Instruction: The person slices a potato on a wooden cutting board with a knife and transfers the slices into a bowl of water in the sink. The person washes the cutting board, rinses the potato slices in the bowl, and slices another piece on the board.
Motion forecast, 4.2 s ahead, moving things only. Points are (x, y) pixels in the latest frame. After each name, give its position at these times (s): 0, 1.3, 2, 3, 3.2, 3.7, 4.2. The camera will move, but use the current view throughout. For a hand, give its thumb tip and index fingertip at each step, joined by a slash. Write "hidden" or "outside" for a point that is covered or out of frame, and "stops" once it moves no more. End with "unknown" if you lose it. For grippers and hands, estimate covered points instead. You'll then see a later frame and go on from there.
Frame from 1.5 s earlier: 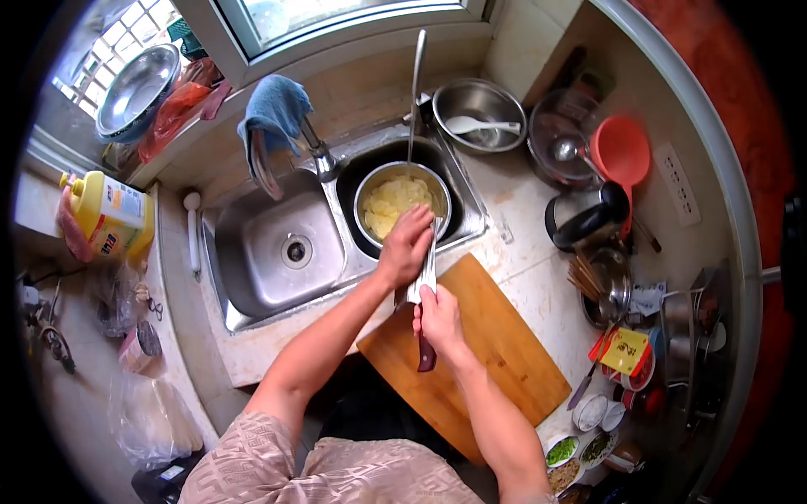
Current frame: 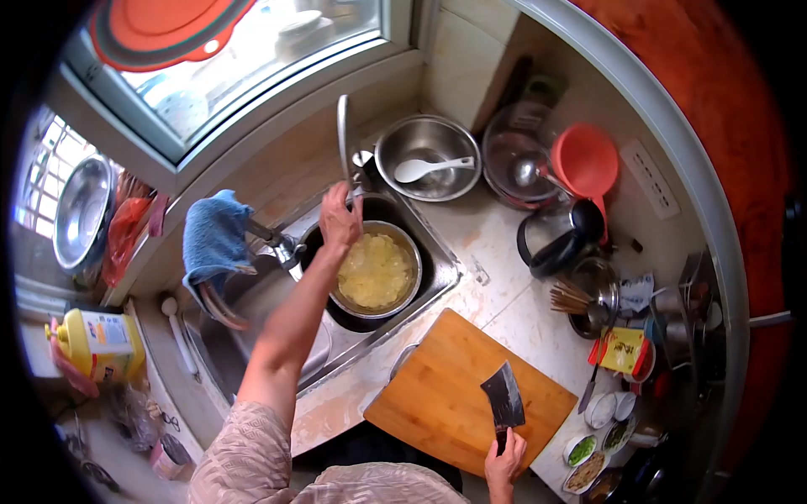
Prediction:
cleaver with dark red handle: (504, 403) (493, 362) stops
left hand: (359, 196)/(353, 184) (295, 320)/(289, 311) (549, 495)/(564, 481) unknown
right hand: (494, 445)/(511, 431) (529, 493)/(541, 489) outside unknown

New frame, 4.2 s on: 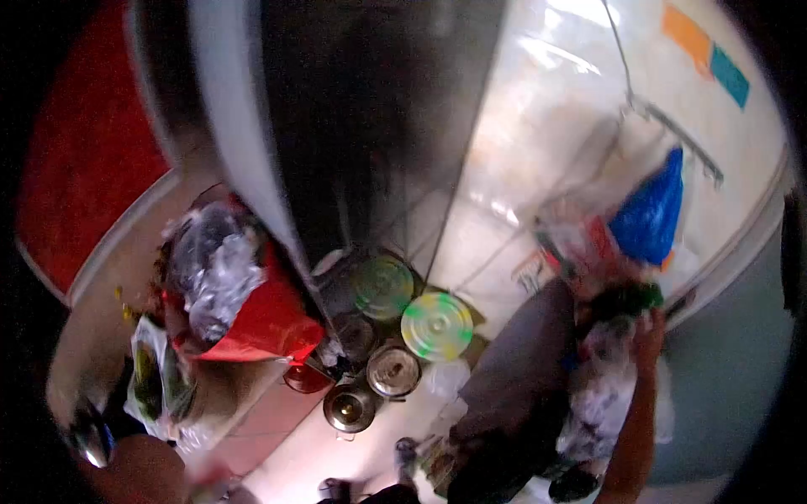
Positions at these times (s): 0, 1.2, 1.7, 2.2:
left hand: (228, 420)/(224, 404) (212, 414)/(208, 392) unknown
right hand: (642, 312)/(653, 300) (667, 264)/(668, 259) (378, 415)/(374, 387) outside

